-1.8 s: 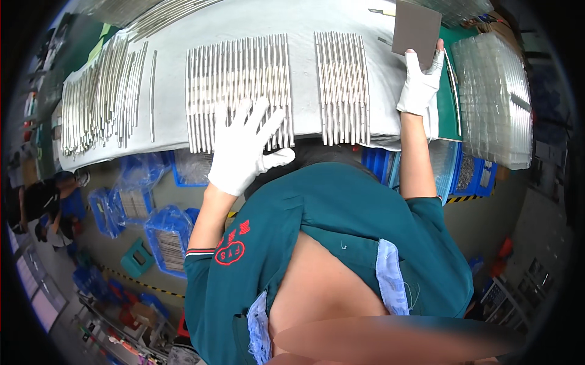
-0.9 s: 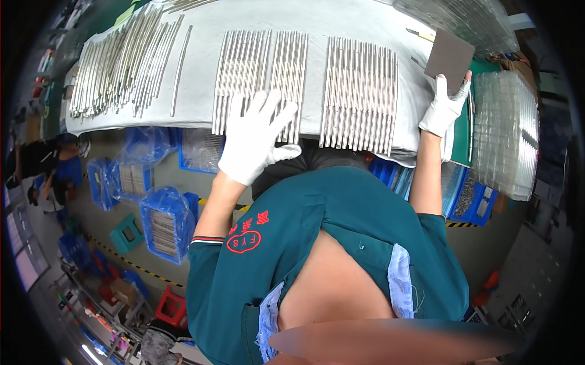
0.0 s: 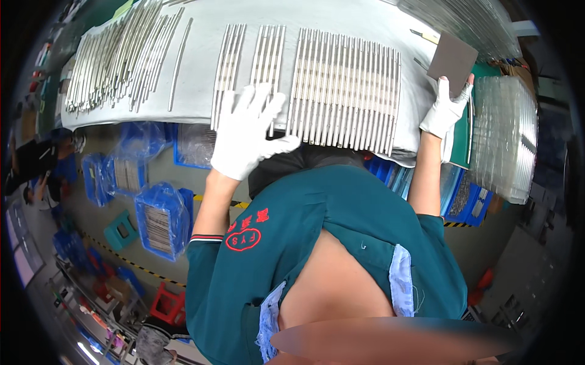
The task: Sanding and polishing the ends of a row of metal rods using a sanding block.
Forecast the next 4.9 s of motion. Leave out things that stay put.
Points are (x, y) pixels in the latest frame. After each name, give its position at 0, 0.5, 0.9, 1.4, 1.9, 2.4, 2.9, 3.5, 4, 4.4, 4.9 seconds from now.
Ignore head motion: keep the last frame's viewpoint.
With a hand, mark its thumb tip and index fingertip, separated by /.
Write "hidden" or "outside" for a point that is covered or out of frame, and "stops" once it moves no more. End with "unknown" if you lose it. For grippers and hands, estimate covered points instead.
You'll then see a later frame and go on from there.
dark gray sanding block: (452, 62) (452, 62) (451, 62) (452, 63) (368, 49) (283, 54) (326, 62) (276, 66) (320, 76) (424, 50) (440, 44)
left hand: (295, 142)/(277, 95) (250, 113)/(224, 77) (242, 108)/(217, 75) (268, 130)/(244, 84) (268, 115)/(258, 82) (276, 114)/(265, 80) (280, 113)/(268, 79) (271, 116)/(263, 90) (269, 114)/(261, 91) (270, 121)/(258, 90) (305, 153)/(296, 95)
right hand: (442, 75)/(469, 72) (441, 76)/(469, 73) (441, 76)/(468, 73) (441, 75)/(468, 72) (377, 75)/(389, 42) (301, 69)/(282, 42) (348, 75)/(331, 42) (302, 83)/(280, 56) (342, 92)/(322, 65) (420, 74)/(445, 55) (429, 55)/(462, 53)

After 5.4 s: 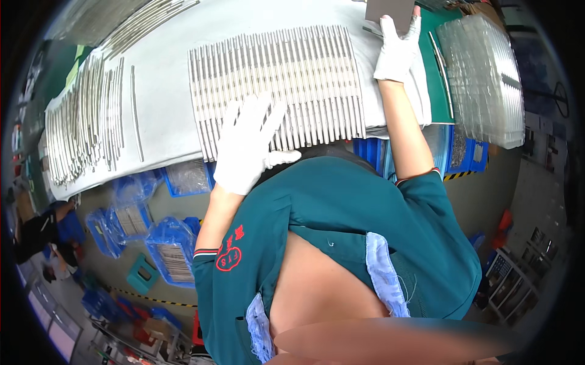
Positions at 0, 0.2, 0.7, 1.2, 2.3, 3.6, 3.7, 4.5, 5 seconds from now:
dark gray sanding block: (390, 11) (391, 11) (374, 10) (307, 65) (318, 80) (376, 41) (392, 29) (377, 30) (306, 69)
left hand: (294, 157)/(279, 103) (295, 153)/(279, 104) (298, 145)/(299, 111) (306, 151)/(303, 135) (303, 147)/(305, 139) (310, 151)/(306, 143) (309, 150)/(307, 137) (287, 145)/(297, 115) (299, 150)/(298, 123)
right hand: (383, 15)/(414, 6) (385, 16)/(408, 9) (369, 25)/(393, 3) (325, 78)/(305, 47) (337, 90)/(315, 66) (383, 68)/(393, 33) (389, 51)/(410, 24) (376, 47)/(401, 24) (325, 81)/(310, 49)

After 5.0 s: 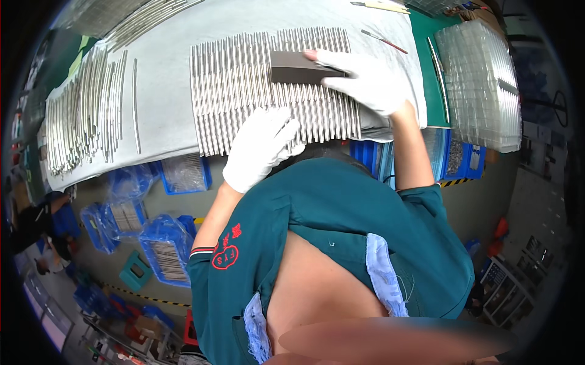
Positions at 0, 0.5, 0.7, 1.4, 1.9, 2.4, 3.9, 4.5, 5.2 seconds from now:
dark gray sanding block: (304, 68) (306, 63) (353, 27) (398, 25) (396, 25) (366, 20) (354, 18) stops
single metal rod: hidden hidden hidden hidden hidden hidden (325, 85) (335, 76) (428, 77)
left hand: (295, 150)/(295, 122) (298, 149)/(294, 120) (295, 149)/(293, 120) (258, 121)/(243, 97) (215, 83)/(193, 78) (310, 126)/(302, 97) (334, 143)/(334, 122) (336, 139)/(336, 117) (333, 142)/(332, 113)
right hand: (322, 81)/(308, 49) (333, 74)/(314, 49) (367, 52)/(375, 19) (390, 43)/(422, 32) (390, 43)/(422, 31) (376, 33)/(387, 13) (359, 55)/(368, 27) (341, 98)/(345, 63) (435, 85)/(439, 79)

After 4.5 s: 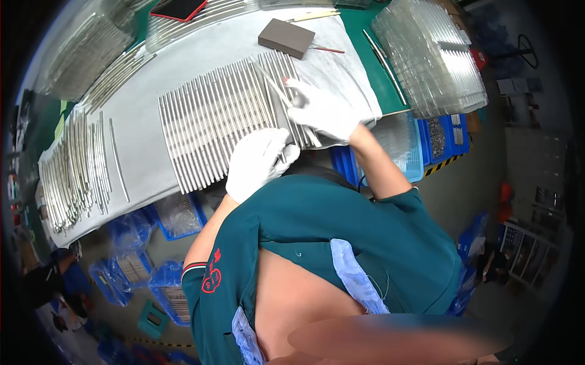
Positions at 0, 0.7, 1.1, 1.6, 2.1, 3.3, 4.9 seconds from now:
single metal rod: (282, 96) (377, 68) (367, 67) stops
right hand: (291, 114)/(289, 81) (386, 74)/(388, 66) (384, 63)/(386, 61) (381, 56)/(385, 56) (382, 56)/(386, 56) (383, 39)/(382, 41) (294, 119)/(282, 87)

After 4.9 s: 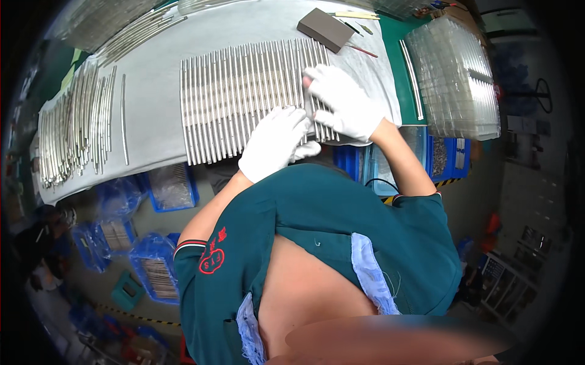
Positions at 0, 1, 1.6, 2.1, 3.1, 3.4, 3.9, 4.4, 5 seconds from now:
dark gray sanding block: (325, 29) (325, 28) (309, 55) (313, 53) (309, 72) (306, 72) (353, 46) (350, 25) (368, 46)
left hand: (308, 148)/(305, 127) (203, 102)/(186, 92) (248, 119)/(235, 100) (286, 149)/(295, 116) (305, 151)/(298, 130) (298, 152)/(299, 126) (303, 151)/(301, 126) (304, 155)/(298, 118) (307, 153)/(306, 117)
right hand: (317, 110)/(311, 77) (318, 42)/(334, 13) (318, 70)/(333, 38) (319, 76)/(326, 39) (320, 86)/(307, 61) (319, 87)/(305, 61) (358, 64)/(370, 38) (358, 35)/(354, 24) (373, 60)/(383, 42)

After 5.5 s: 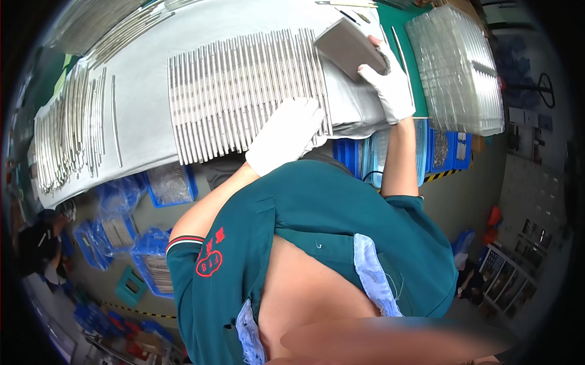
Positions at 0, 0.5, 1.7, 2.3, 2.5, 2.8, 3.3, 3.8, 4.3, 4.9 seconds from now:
dark gray sanding block: (350, 48) (329, 65) (359, 17) (335, 23) (317, 27) (235, 75) (265, 62) (260, 81) (262, 92) (290, 79)
left hand: (319, 137)/(322, 113) (321, 140)/(318, 122) (188, 104)/(177, 97) (250, 152)/(243, 120) (246, 150)/(243, 120) (260, 155)/(246, 127) (265, 155)/(247, 126) stops
right hand: (359, 66)/(368, 38) (341, 76)/(327, 50) (359, 32)/(376, 19) (334, 36)/(359, 15) (320, 44)/(338, 17) (257, 86)/(245, 57) (279, 74)/(269, 46) (274, 90)/(259, 63) (279, 103)/(268, 71) (308, 89)/(304, 54)

